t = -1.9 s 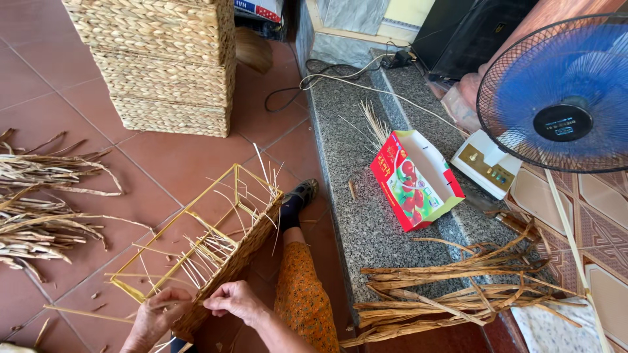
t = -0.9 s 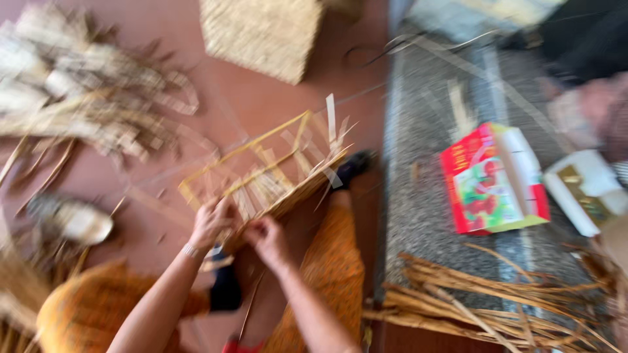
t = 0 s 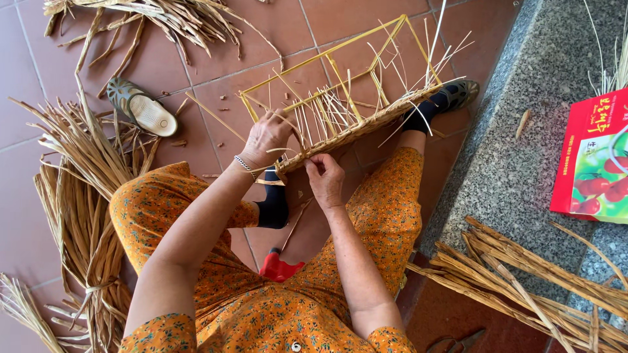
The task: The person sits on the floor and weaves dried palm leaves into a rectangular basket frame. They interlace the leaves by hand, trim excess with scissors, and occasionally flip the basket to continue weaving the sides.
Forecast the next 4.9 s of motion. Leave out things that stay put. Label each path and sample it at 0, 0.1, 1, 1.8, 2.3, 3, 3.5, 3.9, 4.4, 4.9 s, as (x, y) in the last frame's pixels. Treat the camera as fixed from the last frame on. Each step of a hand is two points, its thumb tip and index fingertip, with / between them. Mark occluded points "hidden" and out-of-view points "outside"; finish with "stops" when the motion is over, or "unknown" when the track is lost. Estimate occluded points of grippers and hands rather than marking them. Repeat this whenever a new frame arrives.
partly woven basket with yellow wire frame: (339, 98) (337, 95) (350, 93) (363, 91) (367, 92) (372, 93) (372, 93) (375, 96) (383, 98) (339, 81)
left hand: (294, 125)/(298, 122) (294, 127)/(301, 125) (321, 149)/(317, 142) (324, 151)/(332, 147) (328, 150)/(335, 142) (341, 165)/(338, 147) (344, 156)/(345, 151) (287, 156)/(284, 145) (318, 183)/(311, 160) (244, 97)/(223, 64)
right hand: (303, 153)/(308, 153) (303, 151)/(307, 152) (316, 145)/(324, 145) (327, 154)/(333, 150) (336, 155)/(339, 158) (344, 161)/(352, 150) (339, 160)/(344, 161) (395, 161)/(403, 148) (485, 74)/(520, 47) (423, 137)/(437, 127)

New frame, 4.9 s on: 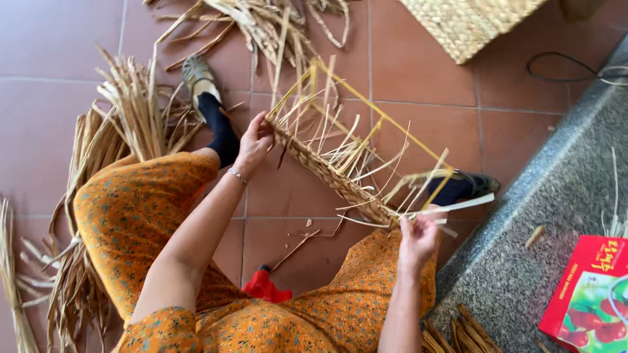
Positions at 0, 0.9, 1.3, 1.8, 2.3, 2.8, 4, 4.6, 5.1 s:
partly woven basket with yellow wire frame: (353, 147) (323, 180) (323, 180) (323, 180) (328, 161) (310, 126) (304, 116) (312, 123) (315, 121)
dark metal scissors: outside outside outside outside (404, 350) (325, 178) (321, 161) (315, 190) (312, 205)
left hand: (275, 130)/(269, 101) (273, 187)/(267, 172) (287, 215)/(287, 199) (289, 216)/(292, 206) (252, 146)/(241, 141) (263, 103)/(267, 108) (260, 107)/(263, 114) (262, 155)/(256, 162) (255, 104)/(251, 99)
right hand: (404, 215)/(418, 212) outside outside outside outside/(387, 335) (283, 147)/(287, 170) (266, 122)/(275, 126) (266, 156)/(279, 151) (267, 175)/(280, 167)

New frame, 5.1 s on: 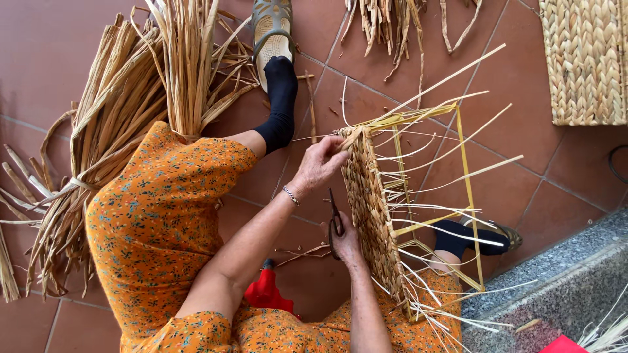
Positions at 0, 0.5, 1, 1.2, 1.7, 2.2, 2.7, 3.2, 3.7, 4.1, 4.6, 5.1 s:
partly woven basket with yellow wire frame: (407, 211) (404, 222) (400, 216) (397, 211) (397, 211) (396, 213) (388, 219) stops
dark metal scissors: (336, 224) (326, 231) (352, 185) (357, 179) (361, 175) (358, 183) (327, 227) (324, 245) hidden hidden hidden hidden
short tied bundle of dried leaves: (186, 69) (186, 69) (186, 69) (186, 69) (186, 69) (186, 69) (186, 69) (186, 69) (186, 69) (178, 90) (182, 94) (193, 116)
thick brown dried leaf strand: hidden hidden hidden hidden hidden hidden (325, 118) (377, 153) (391, 126) (306, 102) (200, 139) (200, 139)
left hand: (345, 154)/(341, 141) (329, 140)/(328, 138) (343, 130)/(338, 129) (343, 123)/(340, 130) (342, 126)/(342, 135) (343, 127)/(342, 135) (317, 126)/(310, 115) (333, 179)/(337, 173) (204, 328)/(199, 329) (174, 170)/(137, 152) (175, 157)/(160, 131) (187, 178)/(190, 146)
right hand: (320, 223)/(334, 211) (310, 235)/(325, 221) (352, 182)/(332, 189) (352, 172)/(337, 186) (353, 166)/(340, 180) (343, 171)/(341, 164) (301, 230)/(322, 214) (300, 216)/(316, 196) (347, 140)/(309, 130) (194, 113)/(198, 56) (226, 181)/(226, 167) (221, 184)/(227, 177)

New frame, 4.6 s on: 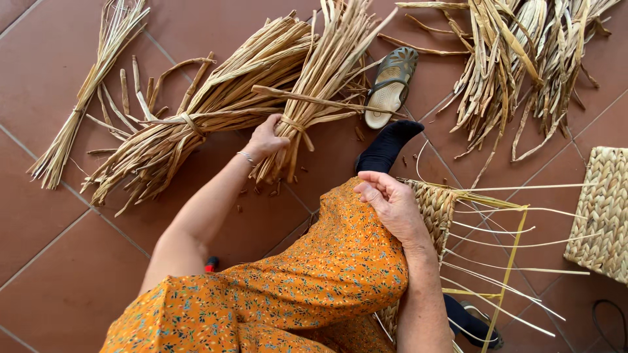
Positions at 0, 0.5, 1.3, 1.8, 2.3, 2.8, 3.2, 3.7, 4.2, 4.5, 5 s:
dark metal scissors: hidden hidden hidden (328, 275) (328, 275) (328, 275) (328, 275) (336, 269) (324, 292) (320, 332) (318, 330)
short tied bundle of dried leaves: (314, 93) (328, 118) (316, 101) (302, 153) stops
thin tan dried leaf strand: hidden hidden (297, 250) (335, 350) outside outside (357, 341) (355, 296) (354, 293) (349, 298) (342, 300)
left hand: (292, 141)/(287, 113) (313, 165)/(318, 140) (316, 135)/(303, 124) (310, 310)/(311, 303) outside outside (350, 308)/(352, 299) (351, 280)/(353, 278) (351, 278)/(351, 273) (348, 290)/(345, 282) (343, 296)/(339, 290)
right hand: (363, 187)/(360, 175) (355, 187)/(355, 183) outside outside outside outside (306, 339)/(306, 334) (345, 298)/(356, 288) (328, 304)/(339, 299) outside/(325, 330) (340, 349)/(318, 318)

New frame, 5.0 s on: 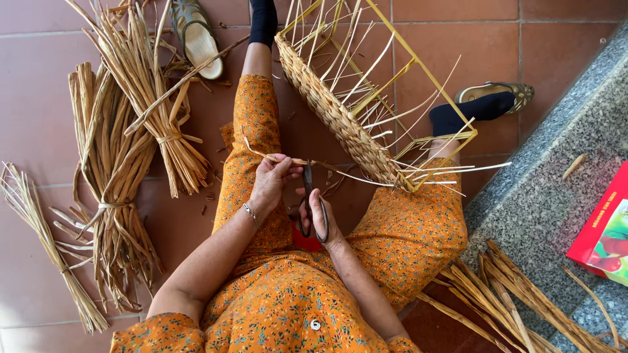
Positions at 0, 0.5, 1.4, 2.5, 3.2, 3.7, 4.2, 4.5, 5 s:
thin tan dried leaf strand: (294, 161) (281, 157) (308, 143) (360, 163) (375, 202) (388, 236) (388, 230) (411, 217) (439, 189)
left hand: (288, 157)/(285, 157) (290, 154)/(286, 153) (319, 157)/(318, 163) (343, 178)/(344, 179) (358, 201)/(358, 197) (371, 237)/(364, 233) (381, 201)/(386, 195) (348, 139)/(354, 118) (362, 140)/(365, 131)
right hand: (318, 189)/(297, 192) (328, 181)/(306, 187) (331, 134)/(312, 142) (354, 142)/(353, 138) (388, 145)/(391, 143) (418, 262)/(422, 257) (401, 218)/(399, 216) (414, 209)/(412, 204) (449, 183)/(446, 180)

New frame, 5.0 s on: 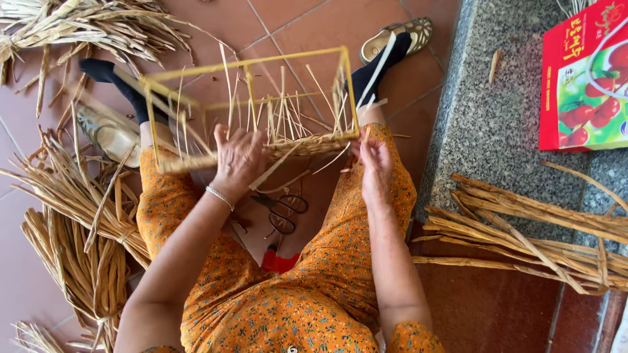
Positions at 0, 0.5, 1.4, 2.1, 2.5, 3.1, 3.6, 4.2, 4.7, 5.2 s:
partly woven basket with yellow wire frame: (253, 113) (270, 113) (277, 105) (274, 102) (274, 100) (271, 102) (267, 107) stops
thin tan dried leaf strand: (361, 152) (419, 141) (355, 118) (350, 118) (349, 113) (343, 116) (390, 143) (386, 154) (380, 159) (351, 144)
left hand: (269, 147)/(264, 138) (317, 201)/(307, 184) (341, 109)/(337, 109) (340, 102)/(340, 104) (344, 108)/(342, 106) (331, 113)/(334, 111) (337, 118)/(340, 120) (358, 165)/(355, 166) (354, 158)/(351, 158) (340, 129)/(335, 133)
right hand: (364, 142)/(364, 141) (426, 127)/(426, 127) (352, 118)/(357, 117) (354, 122)/(355, 121) (365, 106)/(365, 106) (339, 117)/(341, 115) (410, 126)/(404, 128) (428, 136)/(423, 139) (411, 140)/(416, 132) (352, 146)/(350, 142)

